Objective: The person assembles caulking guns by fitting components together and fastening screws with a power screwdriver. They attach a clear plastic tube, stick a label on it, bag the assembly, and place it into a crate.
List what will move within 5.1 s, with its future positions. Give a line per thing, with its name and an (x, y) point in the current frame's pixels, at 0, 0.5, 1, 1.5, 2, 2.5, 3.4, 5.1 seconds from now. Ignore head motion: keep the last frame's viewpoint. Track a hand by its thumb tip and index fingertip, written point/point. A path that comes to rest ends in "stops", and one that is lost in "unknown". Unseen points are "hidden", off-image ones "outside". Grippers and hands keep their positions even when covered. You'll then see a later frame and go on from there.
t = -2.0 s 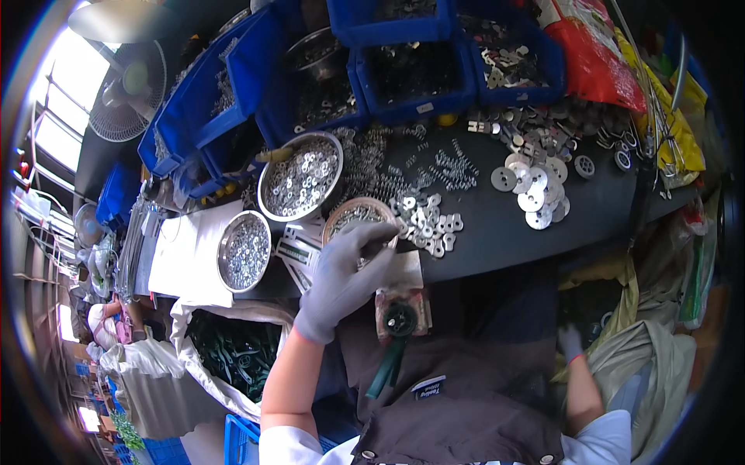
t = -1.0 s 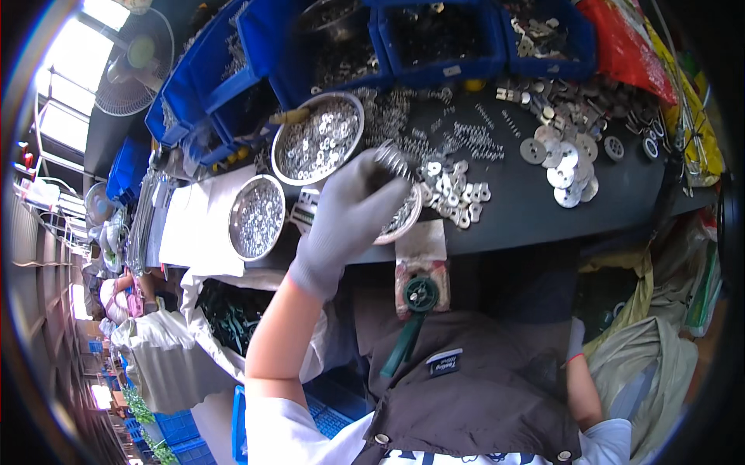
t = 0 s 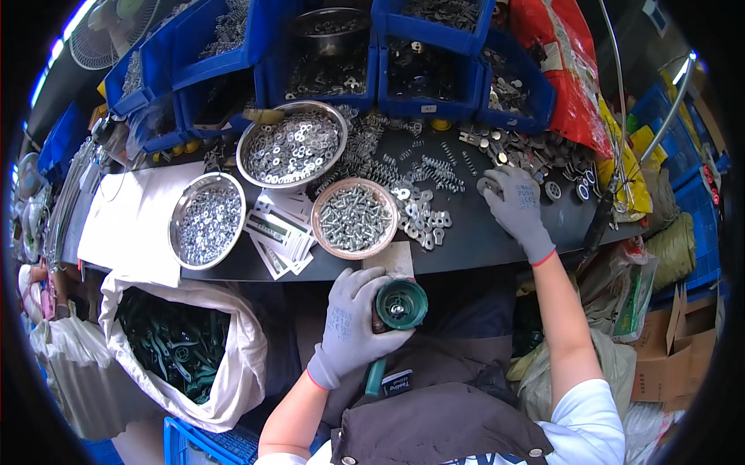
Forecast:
round metal disc with holes: (490, 186) (415, 287) (394, 309) (395, 311) (395, 311) (397, 310) (401, 309) (394, 313)
small silver screw: hidden hidden hidden hidden (357, 229) (408, 306) (406, 292) hidden
black power screwdriver: (598, 223) (598, 223) (598, 223) (598, 217) (592, 254) (579, 278) (548, 277) (555, 284)
left hand: (404, 331)/(389, 278) (412, 334)/(399, 278) (405, 336)/(395, 279) (365, 204)/(362, 193) (374, 222)/(376, 212) (393, 309)/(394, 293) (407, 359)/(413, 314) (367, 224)/(364, 210)
right hand: (483, 194)/(487, 178) (439, 295)/(433, 287) (415, 345)/(410, 323) (584, 222)/(607, 219) (582, 250)/(586, 228) (623, 278)/(603, 187) (579, 277)/(563, 212) (532, 284)/(528, 210)

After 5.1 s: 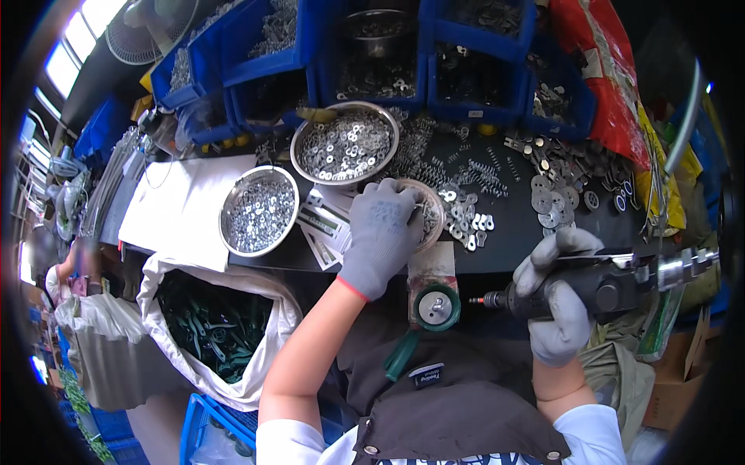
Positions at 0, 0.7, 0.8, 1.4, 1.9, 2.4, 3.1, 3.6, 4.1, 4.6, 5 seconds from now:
small silver screw: hidden (451, 306) (451, 309) (441, 326) (405, 311) hidden hidden hidden hidden hidden hidden
black power screwdriver: (582, 292) (611, 314) (606, 320) (569, 307) (459, 316) (452, 331) (601, 280) (631, 243) stops
left hand: (414, 223)/(412, 209) (435, 303)/(443, 292) (435, 308)/(444, 297) (397, 337)/(401, 294) (392, 354)/(391, 348) (416, 367)/(400, 376) (350, 225)/(345, 214) (331, 160)/(326, 158) (358, 186)/(364, 172) (437, 305)/(433, 297) (297, 217)/(291, 200)
right hand: (561, 290)/(563, 221) (653, 324)/(653, 224) (647, 327)/(648, 227) (608, 301)/(598, 231) (477, 335)/(494, 254) (430, 317)/(440, 269) (586, 275)/(595, 260) (620, 267)/(638, 257) (588, 206)/(593, 194) (508, 232)/(510, 213) (507, 249)/(512, 217)

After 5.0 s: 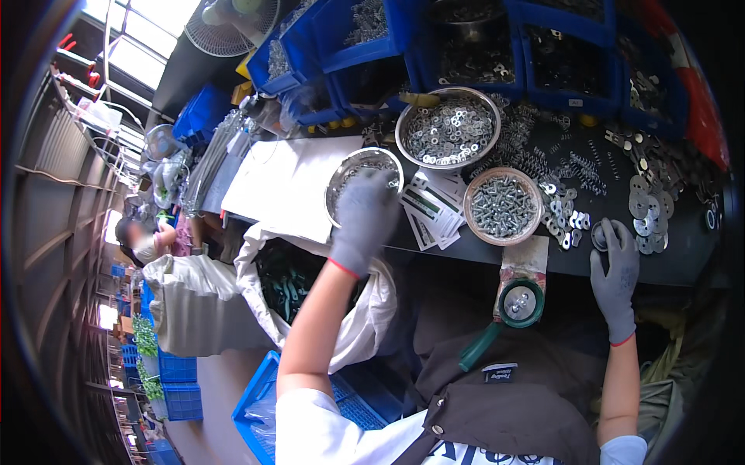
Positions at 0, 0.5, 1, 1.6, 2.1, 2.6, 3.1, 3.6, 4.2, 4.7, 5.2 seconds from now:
green caulking gun handle with rod: (489, 337) (489, 337) (489, 337) (489, 337) (517, 338) (520, 335) (494, 329) (457, 291) (433, 273) (476, 300) (510, 335)
green threaded collar cup: (520, 303) (520, 303) (520, 303) (520, 303) (547, 316) (554, 304) (524, 291) (467, 251) (436, 238) (488, 267) (527, 286)
round metal disc with holes: (519, 303) (519, 303) hidden hidden hidden (555, 306) (522, 291) (465, 250) (426, 234) (478, 258) (524, 282)
grey plastic plunger disc: (603, 236) (541, 296) (531, 307) (522, 303) (556, 316) (714, 274) (591, 163) (363, 91) (372, 95) (388, 103) (596, 153)
small metal nut: hidden hidden hidden (522, 304) (561, 317) hidden (597, 148) (346, 75) hidden hidden hidden
left hand: (400, 198)/(395, 181) (365, 178)/(363, 172) (512, 313)/(521, 304) (470, 299)/(471, 277) (528, 278)/(528, 271) (529, 301)/(529, 294) (509, 292)/(513, 288) (486, 286)/(489, 278) (457, 280)/(461, 263) (454, 270)/(468, 252) (539, 305)/(530, 255)
right hand: (600, 253)/(608, 219) (541, 318)/(546, 277) (520, 324)/(523, 289) (550, 325)/(555, 280) (517, 333)/(528, 281) (511, 326)/(527, 272) (576, 262)/(574, 214) unknown

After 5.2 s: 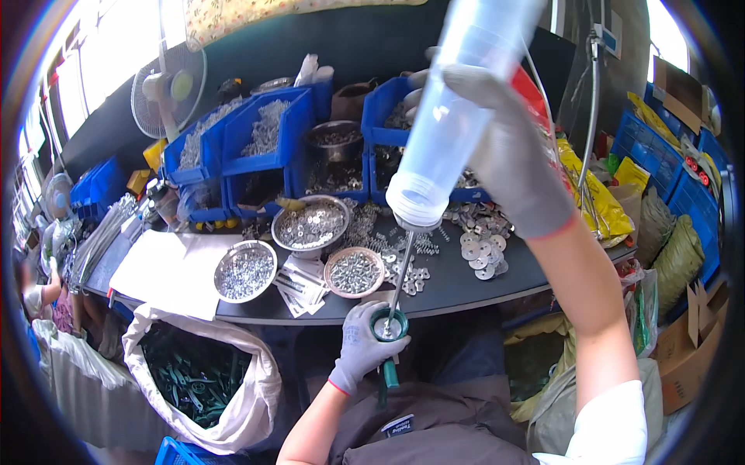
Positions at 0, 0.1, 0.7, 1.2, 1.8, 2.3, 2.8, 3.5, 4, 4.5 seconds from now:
green caulking gun handle with rod: (389, 365) (390, 371) (383, 389) (360, 384) (340, 379) (332, 400) (310, 409) (271, 422) (299, 382) (321, 403)
green threaded collar cup: (389, 324) (391, 327) (401, 336) (363, 343) (320, 347) (314, 358) (281, 381) (294, 375) (304, 371) (327, 362)
clear plastic tube: (460, 105) (403, 141) (500, 230) (458, 276) (364, 333) (397, 381) (411, 370) (393, 394) (425, 356) (446, 326)
green end cap: hidden hidden hidden hidden hidden (545, 340) (521, 324) (533, 326) (542, 328) (574, 280)
left hand: (406, 341)/(386, 306) (407, 341)/(387, 307) (426, 368)/(425, 320) (368, 331)/(355, 286) (325, 360)/(312, 320) (323, 378)/(319, 338) (304, 405)/(298, 364) (298, 391)/(291, 353) (318, 384)/(317, 343) (339, 373)/(324, 327)
right hand: (451, 117)/(431, 87) (393, 172)/(374, 151) (458, 290)/(410, 233) (428, 309)/(415, 298) (507, 372)/(517, 372) (568, 315)/(546, 314) (529, 325)/(524, 311) (536, 367)/(533, 340) (541, 310)/(528, 308) (568, 259)/(543, 257)

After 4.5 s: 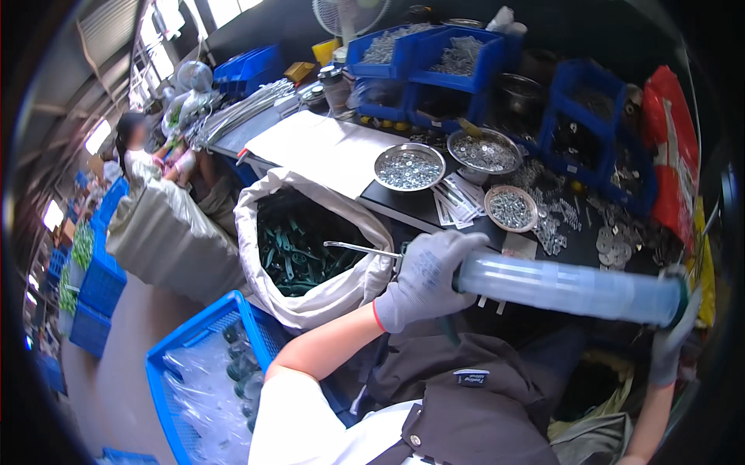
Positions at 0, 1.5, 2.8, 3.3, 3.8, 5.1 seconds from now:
green caulking gun handle with rod: (442, 305) (564, 338) (557, 340) stops
green threaded collar cup: (460, 273) (543, 339) (552, 342) (552, 342) (552, 342) (545, 345)
clear plastic tube: (570, 291) (454, 323) (474, 322) (474, 322) (474, 322) (460, 319)
green end cap: (678, 300) (368, 290) (398, 297) stops
green and white label: hidden hidden (464, 195) (479, 194) (471, 247) (467, 317)
left hand: (466, 287)/(481, 235) (495, 316)/(506, 328) (475, 236)/(467, 212) (473, 230)/(472, 221) (480, 279)/(484, 273) (423, 323)/(418, 287)
right hand: (676, 288)/(660, 275) (581, 316)/(571, 336) (469, 200)/(475, 201) (491, 205)/(487, 208) (493, 278)/(494, 256) (482, 344)/(485, 316)

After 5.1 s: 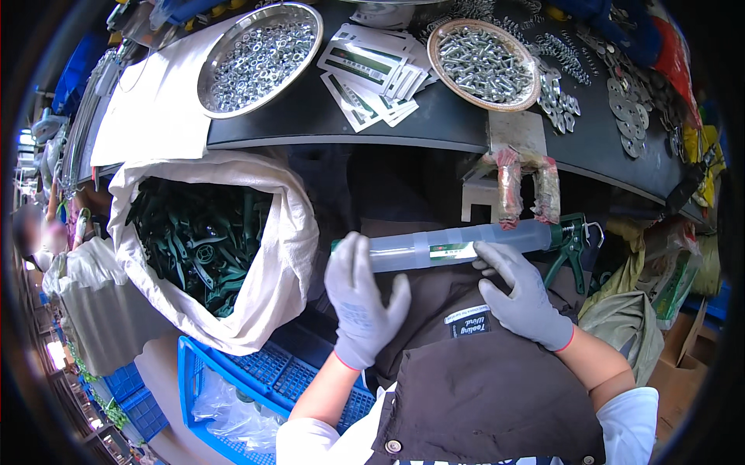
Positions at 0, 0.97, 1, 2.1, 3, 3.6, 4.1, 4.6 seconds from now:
green caulking gun handle with rod: (572, 242) (571, 241) (571, 240) (677, 168) outside (260, 136) (214, 163) (217, 108)
green threaded collar cup: (555, 235) (559, 243) (558, 243) hidden outside (325, 125) (267, 142) (276, 86)
clear plastic tube: (442, 246) (446, 249) (448, 249) (556, 273) (593, 138) (431, 200) (360, 214) (423, 156)
green end cap: (336, 249) (340, 258) (340, 258) hidden (590, 370) (563, 350) (532, 327) (605, 287)
clear plastic bag: (151, 105) (151, 105) (151, 105) (151, 105) (147, 107) (149, 116) (155, 117) (140, 152)
left hand: (393, 278)/(363, 238) (434, 287)/(440, 250) (433, 286)/(439, 250) (559, 333)/(546, 261) (219, 147)/(208, 135) (196, 137)/(197, 136) (163, 134)/(172, 133) (102, 207)/(97, 203)
right hand: (487, 285)/(481, 244) (486, 281)/(481, 244) (489, 280)/(485, 243) (619, 249)/(621, 241) (593, 318)/(569, 246) (517, 319)/(492, 241) (421, 309)/(409, 274) (552, 204)/(455, 228)

